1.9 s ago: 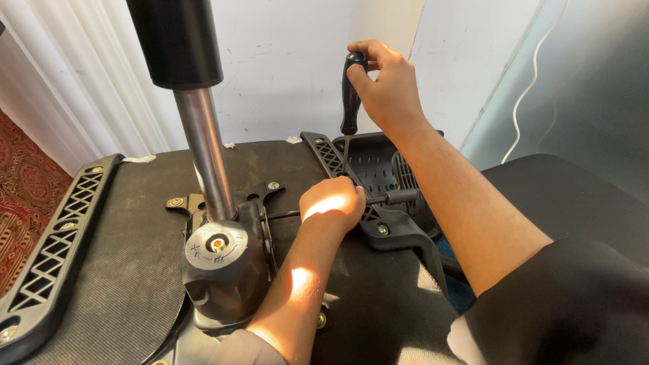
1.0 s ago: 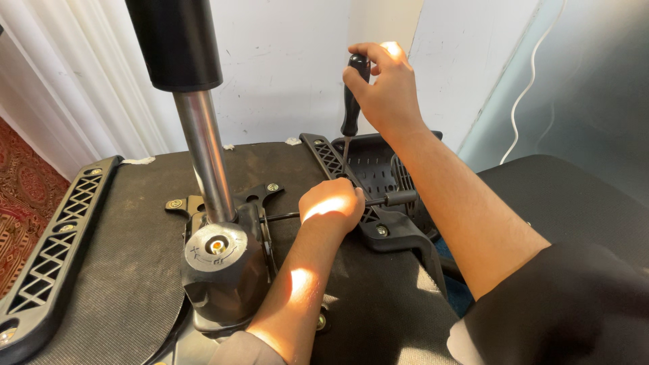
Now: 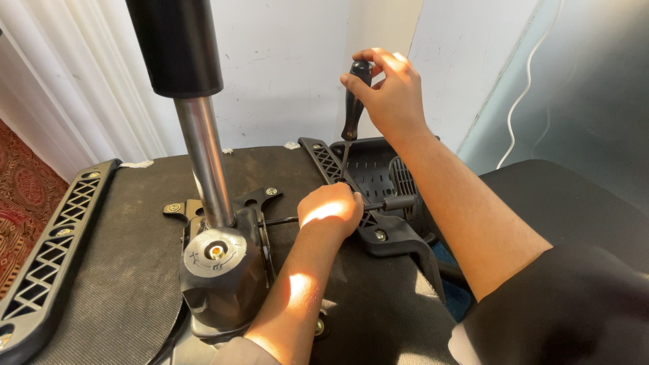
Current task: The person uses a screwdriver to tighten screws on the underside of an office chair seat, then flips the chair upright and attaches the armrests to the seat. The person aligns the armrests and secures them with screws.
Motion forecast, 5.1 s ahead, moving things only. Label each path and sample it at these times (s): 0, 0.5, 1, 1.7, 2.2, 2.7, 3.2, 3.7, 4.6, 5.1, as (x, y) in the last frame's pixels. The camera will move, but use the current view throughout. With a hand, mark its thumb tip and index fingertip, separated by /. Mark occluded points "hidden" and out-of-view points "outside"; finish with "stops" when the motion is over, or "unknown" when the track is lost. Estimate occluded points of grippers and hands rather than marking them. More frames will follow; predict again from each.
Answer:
left hand: (355, 194)/(344, 207) (355, 194)/(345, 207) (355, 194)/(345, 207) (355, 194)/(345, 207) (355, 195)/(344, 209) (356, 195)/(345, 207) (356, 194)/(345, 208) (383, 208)/(359, 217) (382, 210)/(359, 228) (382, 211)/(359, 228)

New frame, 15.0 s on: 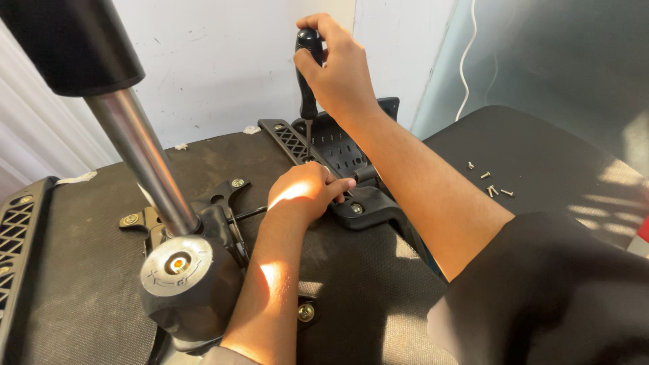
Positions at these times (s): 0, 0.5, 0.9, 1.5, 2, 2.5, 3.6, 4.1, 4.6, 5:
left hand: (353, 184)/(336, 204) (350, 183)/(333, 202) (348, 181)/(332, 201) (348, 181)/(334, 188) stops
right hand: (301, 54)/(300, 28) (308, 48)/(307, 18) (296, 55)/(302, 27) (303, 53)/(305, 23) (299, 59)/(302, 26) (300, 53)/(303, 21) (294, 55)/(292, 23) (286, 56)/(289, 26) (288, 56)/(293, 27) (296, 57)/(295, 24)

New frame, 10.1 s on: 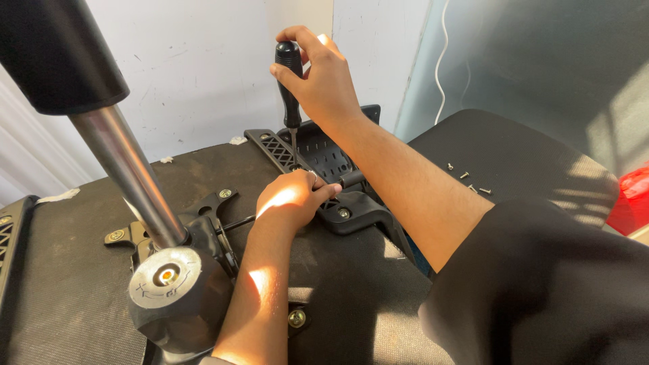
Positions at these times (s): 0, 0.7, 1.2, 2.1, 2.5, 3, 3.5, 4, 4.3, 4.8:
black-handled screwdriver: (291, 103) (287, 103) (290, 103) (283, 103) (283, 102) (275, 106) (274, 108) (273, 109) (274, 108) (280, 105)
right hand: (275, 72)/(282, 43) (276, 70)/(271, 35) (277, 74)/(276, 31) (267, 73)/(266, 41) (272, 75)/(266, 41) (264, 74)/(258, 47) (260, 74)/(248, 45) (254, 75)/(246, 47) (258, 73)/(250, 47) (267, 69)/(257, 39)

